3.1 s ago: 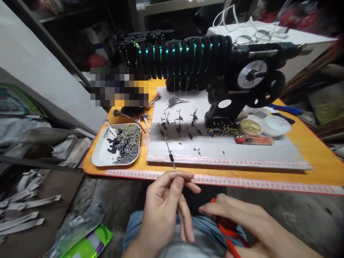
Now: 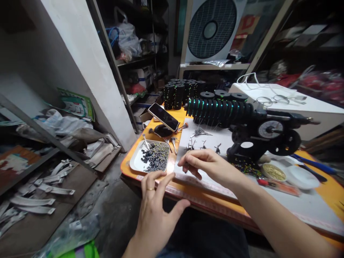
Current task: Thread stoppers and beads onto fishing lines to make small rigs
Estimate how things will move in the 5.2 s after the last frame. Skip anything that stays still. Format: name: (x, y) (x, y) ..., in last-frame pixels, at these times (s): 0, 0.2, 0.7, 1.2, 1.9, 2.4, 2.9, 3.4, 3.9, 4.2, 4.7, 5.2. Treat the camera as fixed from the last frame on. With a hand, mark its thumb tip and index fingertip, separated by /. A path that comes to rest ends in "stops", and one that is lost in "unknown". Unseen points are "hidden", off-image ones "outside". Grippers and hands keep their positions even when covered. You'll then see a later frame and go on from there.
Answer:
fishing line rig with black stoppers: hidden (180, 165) (190, 170) (191, 170) (190, 203) (191, 208) (190, 167) (194, 171) (189, 205) (187, 209) (188, 204) (188, 201)
left hand: (182, 195)/(174, 173) (188, 171)/(189, 164) (192, 169)/(195, 167) (189, 169)/(202, 182) (188, 193)/(201, 219) (189, 197)/(204, 225) (187, 166)/(193, 158) (196, 167)/(201, 177) (193, 181)/(200, 197) (191, 188)/(199, 203) (189, 194)/(195, 212) (185, 198)/(194, 217)
right hand: (185, 158)/(178, 167) (188, 156)/(180, 167) (186, 160)/(179, 168) (193, 146)/(191, 163) (194, 145)/(204, 162) (195, 145)/(205, 162) (191, 151)/(181, 157) (195, 143)/(205, 160) stops

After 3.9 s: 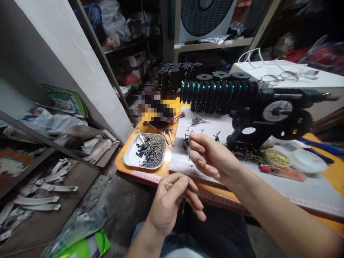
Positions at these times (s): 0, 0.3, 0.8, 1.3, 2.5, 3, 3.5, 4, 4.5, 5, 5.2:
fishing line rig with black stoppers: (184, 201) (182, 206) (183, 201) (184, 196) (190, 169) (190, 150) (190, 181) (193, 199) (171, 175) stops
fishing line rig with black stoppers: hidden hidden hidden hidden hidden hidden hidden hidden hidden (187, 138) (194, 152)
left hand: (188, 176)/(197, 191) (187, 183)/(195, 197) (184, 189)/(192, 207) (180, 193)/(191, 212) (182, 173)/(186, 164) (195, 151)/(196, 155) (196, 165)/(196, 176) (194, 176)/(199, 188) (171, 171)/(170, 160) (174, 173)/(174, 156) (198, 163)/(197, 151)
right hand: (189, 134)/(201, 150) (189, 135)/(200, 151) (187, 135)/(199, 152) (189, 135)/(199, 151) (190, 133)/(200, 152) (196, 133)/(193, 148) (193, 131)/(204, 147) (193, 131)/(203, 148) (201, 117)/(194, 117) (187, 125)/(189, 139) (197, 128)/(199, 146)

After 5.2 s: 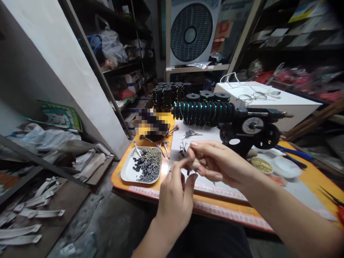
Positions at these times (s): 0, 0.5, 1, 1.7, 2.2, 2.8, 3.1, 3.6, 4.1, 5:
fishing line rig with black stoppers: (189, 165) (194, 209) (197, 222) (194, 169) (194, 196) (193, 214) (192, 207) (192, 207) (193, 213) (195, 174)
left hand: (193, 175)/(192, 163) (191, 195)/(206, 216) (194, 209)/(212, 234) (191, 166)/(199, 174) (195, 181)/(201, 197) (189, 201)/(201, 220) (187, 207)/(199, 227) (189, 211)/(199, 232) (190, 213)/(202, 234) (193, 173)/(197, 182)
right hand: (190, 143)/(192, 159) (191, 146)/(201, 162) (192, 147)/(201, 162) (195, 151)/(185, 160) (192, 147)/(203, 164) (191, 147)/(202, 162) (191, 148)/(202, 164) (191, 147)/(202, 163) (192, 147)/(203, 163) (193, 149)/(199, 165)

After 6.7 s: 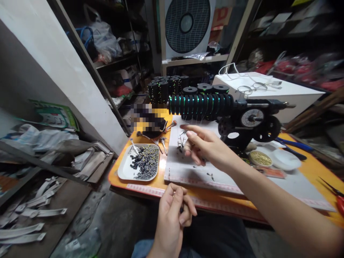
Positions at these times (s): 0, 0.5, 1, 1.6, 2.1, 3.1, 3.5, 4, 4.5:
fishing line rig with black stoppers: (182, 206) (182, 192) (179, 180) stops
fishing line rig with black stoppers: hidden (182, 147) (191, 180) (196, 217) (193, 170) (193, 200) (193, 202) (192, 206) (192, 210)
left hand: (184, 186)/(183, 197) (174, 198)/(179, 182) (190, 185)/(200, 209) (192, 208)/(211, 234) (186, 188)/(195, 174) (190, 175)/(193, 186) (187, 190)/(195, 203) (186, 207)/(194, 217) (182, 210)/(193, 224)
right hand: (184, 134)/(178, 130) (184, 137)/(187, 152) (187, 150)/(198, 169) (191, 151)/(200, 169) (191, 153)/(184, 165) (190, 145)/(202, 161) stops

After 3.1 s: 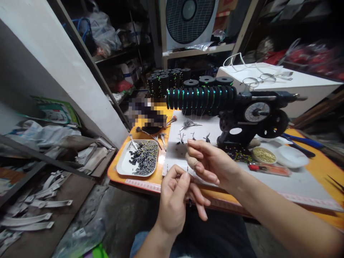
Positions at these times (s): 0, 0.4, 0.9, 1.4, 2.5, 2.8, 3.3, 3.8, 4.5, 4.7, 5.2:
fishing line rig with black stoppers: (189, 197) (189, 198) (188, 203) (188, 206) (191, 194) (190, 196) (191, 156) (193, 169) (193, 204) (186, 200) (186, 200)
left hand: (187, 172)/(190, 182) (184, 187)/(191, 200) (182, 203)/(191, 213) (179, 206)/(189, 220) (188, 195)/(192, 202) (184, 197)/(186, 205) (182, 169)/(184, 159) (195, 170)/(195, 181) (194, 188)/(193, 199) (187, 177)/(190, 185) (191, 183)/(188, 194)

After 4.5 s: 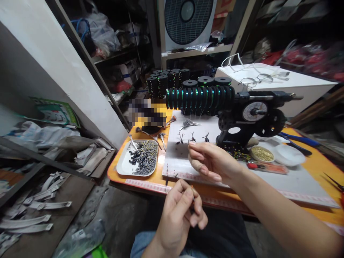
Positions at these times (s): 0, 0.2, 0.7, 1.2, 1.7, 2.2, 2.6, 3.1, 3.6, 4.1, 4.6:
fishing line rig with black stoppers: (193, 203) (186, 199) (186, 199) (176, 188) (177, 190) (179, 187) stops
fishing line rig with black stoppers: hidden hidden hidden hidden (183, 137) (193, 167) (196, 210) (196, 221) (194, 167) (197, 165) (196, 183)
left hand: (194, 188)/(192, 199) (186, 176)/(189, 184) (191, 183)/(188, 193) (178, 184)/(172, 165) (172, 200)/(171, 179) (196, 171)/(205, 190) (189, 198)/(205, 219) (192, 205)/(209, 233) (196, 198)/(201, 182) (196, 163)/(199, 175) (195, 176)/(204, 195)
right hand: (189, 143)/(201, 160) (190, 142)/(202, 159) (189, 141)/(201, 160) (179, 127)/(176, 115) (180, 131)/(182, 141) (193, 139)/(202, 158) (193, 142)/(204, 160) (194, 143)/(204, 160) (194, 146)/(185, 157) (194, 148)/(182, 154) (194, 138)/(207, 156)

